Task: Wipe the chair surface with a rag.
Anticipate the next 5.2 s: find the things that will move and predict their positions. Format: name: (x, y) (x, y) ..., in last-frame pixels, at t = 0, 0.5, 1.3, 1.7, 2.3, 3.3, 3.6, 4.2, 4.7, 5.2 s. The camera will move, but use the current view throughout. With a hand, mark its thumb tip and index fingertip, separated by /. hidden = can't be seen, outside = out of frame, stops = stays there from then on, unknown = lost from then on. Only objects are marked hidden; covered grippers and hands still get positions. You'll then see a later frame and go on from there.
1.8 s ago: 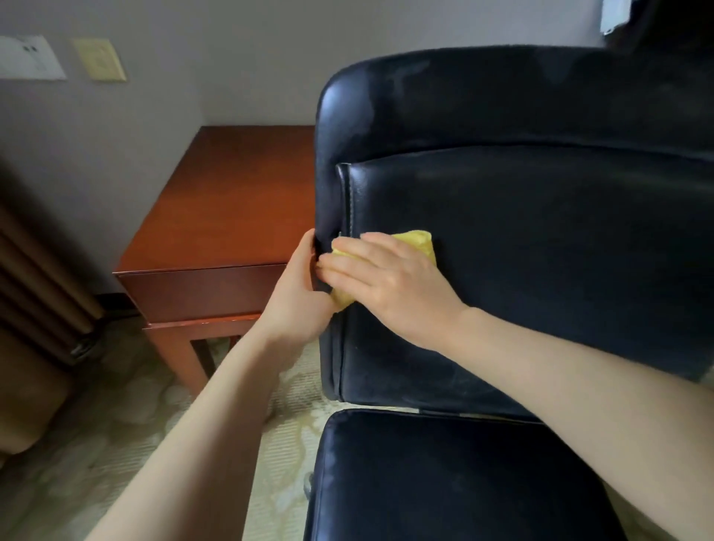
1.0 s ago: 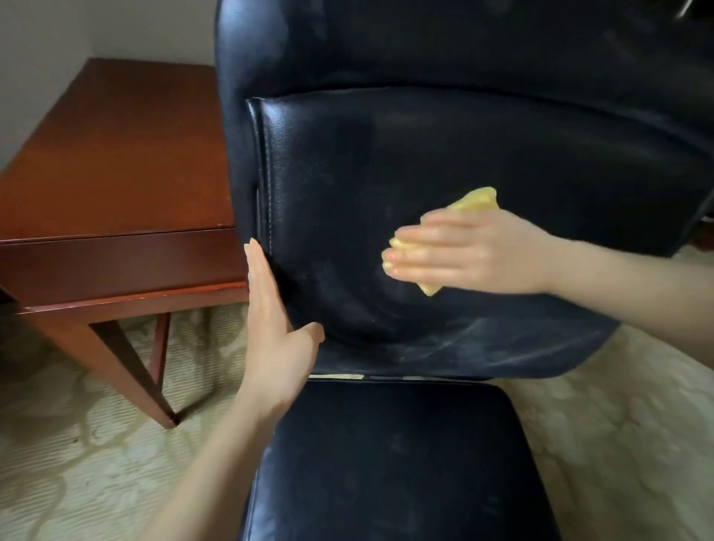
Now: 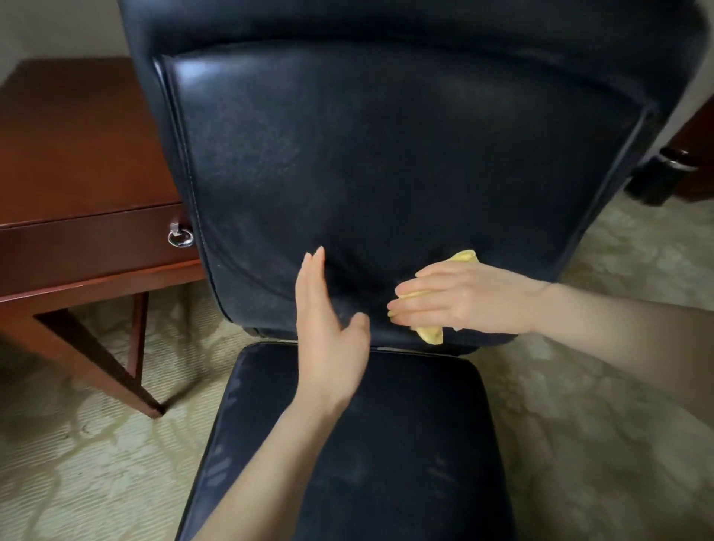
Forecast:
yellow rag: (440, 294) outside outside (649, 265) (629, 285) (388, 224) (450, 250) (345, 193) (435, 309) (483, 196)
left hand: (352, 319)/(322, 245) outside outside outside/(672, 217) (595, 331)/(585, 311) (492, 335)/(435, 338) (559, 309)/(464, 335) (544, 304)/(463, 314) (500, 355)/(457, 352) (475, 284)/(420, 284)
right hand: (423, 301)/(397, 310) (713, 210)/(615, 158) (694, 335)/(606, 373) (614, 231)/(567, 274) (644, 213)/(555, 277) (429, 257)/(391, 256) (501, 282)/(458, 301) (394, 246)/(347, 256) (486, 340)/(444, 347) (557, 222)/(520, 229)

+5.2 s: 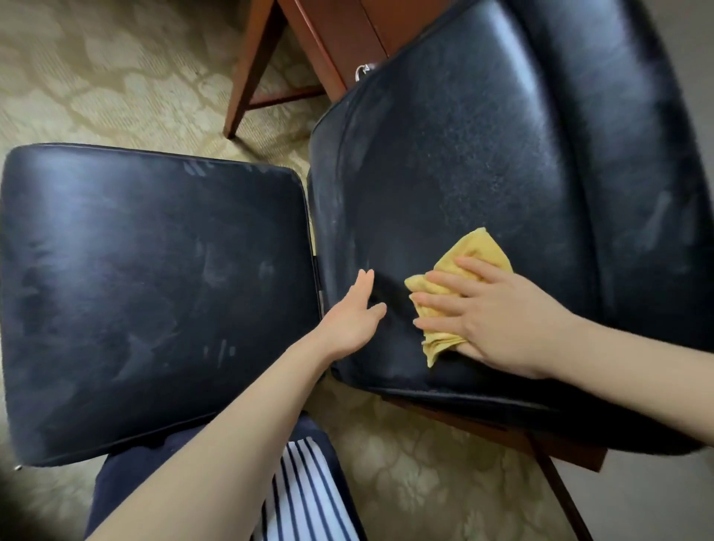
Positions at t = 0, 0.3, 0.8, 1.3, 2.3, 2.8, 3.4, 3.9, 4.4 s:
yellow rag: (460, 286) (439, 188) (345, 238) (440, 342) (353, 113) (407, 214) (413, 126) (343, 181) (398, 208)
left hand: (380, 302)/(369, 262) (384, 307)/(373, 261) (309, 291)/(308, 258) (405, 249)/(393, 204) (366, 248)/(385, 206) (373, 194)/(358, 162) (380, 274)/(371, 226) (362, 280)/(370, 239) (433, 368)/(398, 272)
right hand: (453, 352)/(442, 333) (419, 243)/(417, 234) (332, 285)/(323, 258) (439, 403)/(411, 366) (329, 154)/(316, 124) (387, 253)/(365, 242) (382, 161)/(367, 137) (336, 219)/(327, 208) (376, 246)/(361, 237)

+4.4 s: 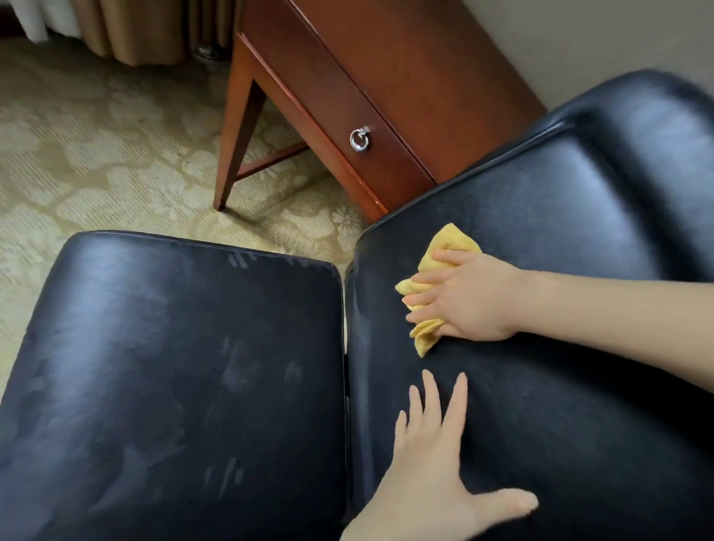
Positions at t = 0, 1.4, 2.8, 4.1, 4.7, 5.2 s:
yellow rag: (437, 281) (376, 352) (364, 372) (416, 514) outside (553, 505)
left hand: (564, 517)/(462, 363) outside/(453, 464) outside/(426, 506) outside/(403, 481) (376, 514)/(452, 482) (364, 535)/(393, 476)
right hand: (424, 331)/(400, 318) (370, 395)/(362, 372) (362, 415)/(372, 395) outside/(374, 523) outside outside/(493, 496)

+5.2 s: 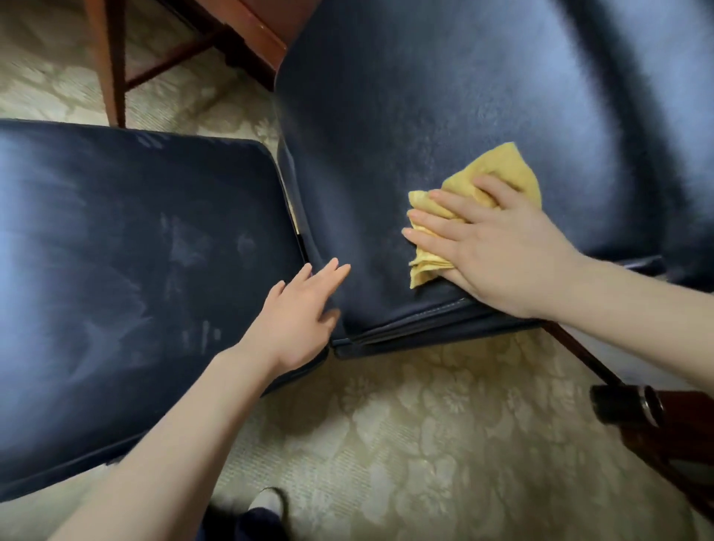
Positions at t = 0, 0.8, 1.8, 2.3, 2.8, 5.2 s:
yellow rag: (473, 210) (342, 312) (391, 92) (289, 133) hidden hidden
left hand: (333, 304)/(348, 257) (279, 317)/(292, 276) (335, 272)/(311, 216) (340, 341)/(304, 279) (336, 325)/(286, 284) (287, 231)/(300, 188)
right hand: (442, 267)/(431, 238) (340, 355)/(341, 336) (369, 141)/(352, 115) (290, 172)/(278, 155) unknown

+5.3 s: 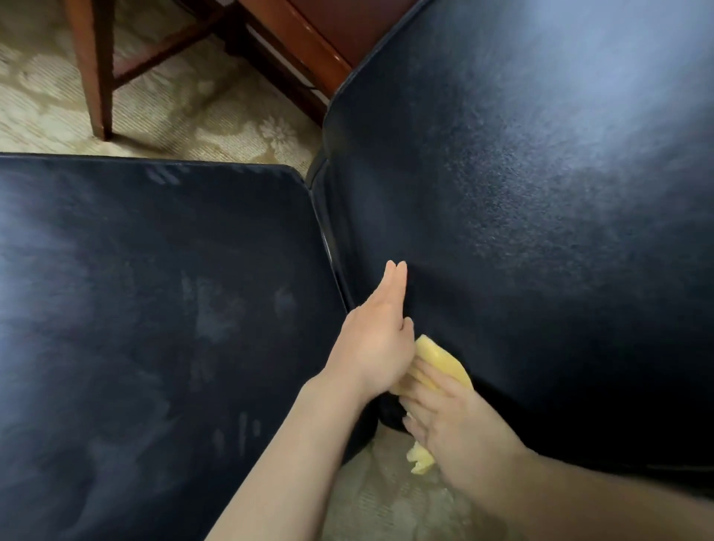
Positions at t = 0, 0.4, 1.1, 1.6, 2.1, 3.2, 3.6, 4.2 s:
yellow rag: (433, 388) (524, 224) (326, 166) (368, 297) (409, 380) outside outside hidden
black leather chair: (474, 251) (474, 251) (474, 251) (474, 251) (474, 251) (558, 270) (569, 316) (598, 527)
left hand: (407, 311)/(403, 250) (409, 280)/(386, 237) (247, 260)/(257, 229) (295, 283)/(299, 246) (383, 335)/(382, 283) outside unknown
right hand: (415, 444)/(379, 400) (496, 276)/(460, 247) (317, 213)/(309, 175) (368, 347)/(351, 308) (405, 440)/(382, 398) outside outside unknown

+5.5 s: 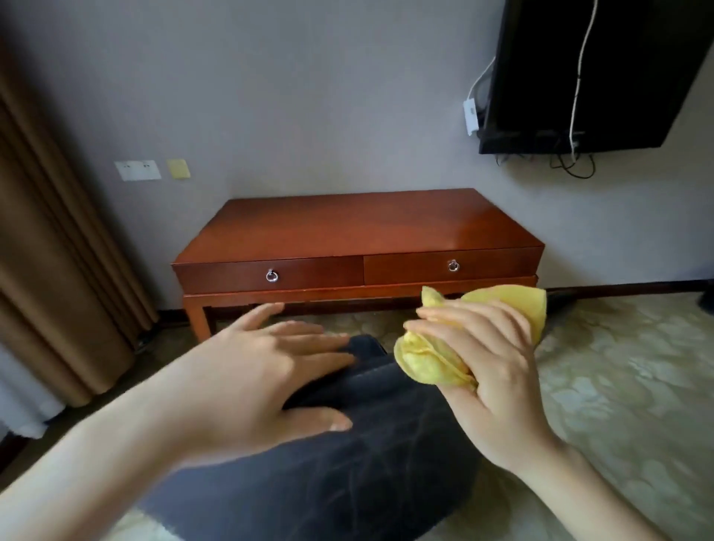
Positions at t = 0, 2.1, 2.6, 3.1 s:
yellow rag: (463, 335) (554, 376) (499, 391) (437, 408)
black leather chair: (335, 469) (313, 436) (311, 441) (308, 447)
right hand: (421, 347)/(402, 319) (570, 360)/(551, 353) unknown

